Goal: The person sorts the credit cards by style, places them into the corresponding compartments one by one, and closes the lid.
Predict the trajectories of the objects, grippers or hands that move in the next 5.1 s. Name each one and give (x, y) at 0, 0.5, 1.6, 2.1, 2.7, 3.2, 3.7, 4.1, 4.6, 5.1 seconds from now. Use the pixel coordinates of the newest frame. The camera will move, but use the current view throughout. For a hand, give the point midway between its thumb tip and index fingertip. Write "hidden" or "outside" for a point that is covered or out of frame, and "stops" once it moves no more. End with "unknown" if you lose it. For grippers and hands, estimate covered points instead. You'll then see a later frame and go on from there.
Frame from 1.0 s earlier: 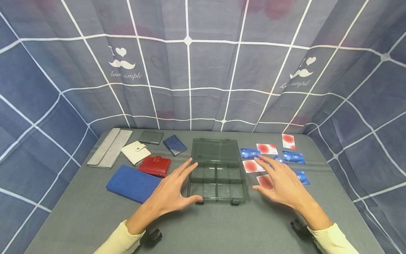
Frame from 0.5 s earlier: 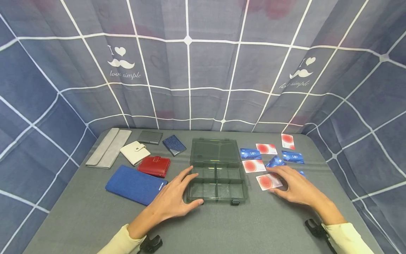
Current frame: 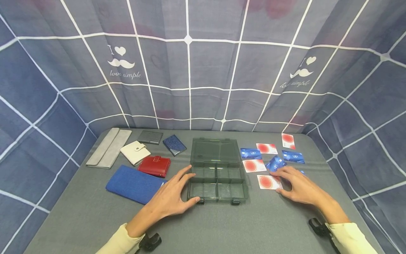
white card with red circle: (270, 182) (271, 182) (250, 169) (238, 170) (229, 171) stops
right hand: (275, 184) (276, 187) (255, 172) (242, 173) (232, 173) (229, 175) (232, 173) (241, 170) (254, 168) (256, 169)

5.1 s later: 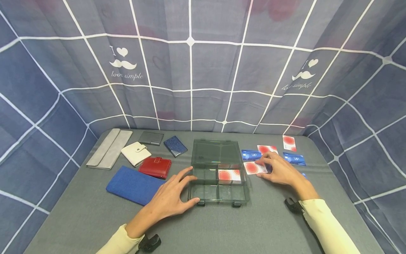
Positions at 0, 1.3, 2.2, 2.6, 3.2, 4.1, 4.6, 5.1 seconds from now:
white card with red circle: (256, 168) (258, 170) (243, 169) (233, 172) (229, 173) stops
right hand: (257, 171) (262, 173) (248, 172) (237, 174) (232, 176) (250, 162) (266, 153) (271, 152)

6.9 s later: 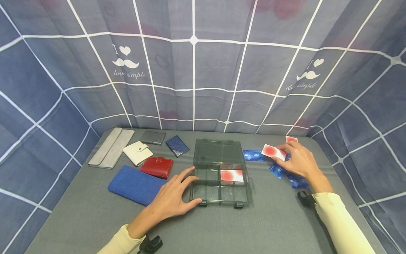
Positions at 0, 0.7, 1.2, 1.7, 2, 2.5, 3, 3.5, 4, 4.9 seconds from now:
white card with red circle: (274, 153) (248, 166) (237, 172) (233, 173) stops
right hand: (277, 155) (250, 168) (238, 175) (234, 176) (232, 176) (235, 175) (249, 160) (257, 156) (259, 158) (265, 162)

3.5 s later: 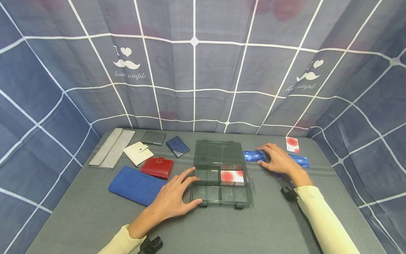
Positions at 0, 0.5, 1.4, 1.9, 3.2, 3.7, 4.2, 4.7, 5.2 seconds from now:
blue VIP card: (254, 156) (255, 157) (259, 159) (258, 164) (241, 188) (237, 192) (234, 193) stops
right hand: (257, 157) (259, 159) (265, 163) (263, 167) (247, 191) (243, 194) (238, 196) (245, 190) (272, 175)

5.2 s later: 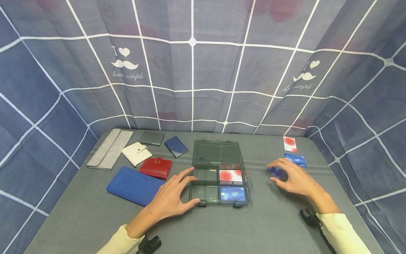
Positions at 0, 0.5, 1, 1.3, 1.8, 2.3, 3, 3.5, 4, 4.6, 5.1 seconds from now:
blue VIP card: (278, 170) (278, 168) (277, 167) (277, 167) (277, 167) (278, 167) (272, 167) (260, 173) (246, 185) (237, 191) (234, 191)
right hand: (270, 175) (278, 171) (278, 168) (280, 168) (281, 170) (283, 170) (276, 170) (264, 175) (249, 187) (240, 194) (235, 194)

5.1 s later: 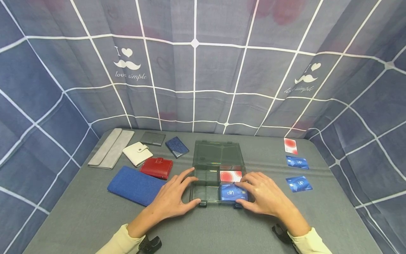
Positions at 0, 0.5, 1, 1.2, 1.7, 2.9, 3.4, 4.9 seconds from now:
blue VIP card: (299, 183) (299, 183) (299, 183) (299, 183) (300, 184) (300, 184) (285, 181) (237, 193)
right hand: (236, 195) (235, 196) (263, 183) (276, 183) (294, 186) (302, 188) (285, 183) (238, 194)

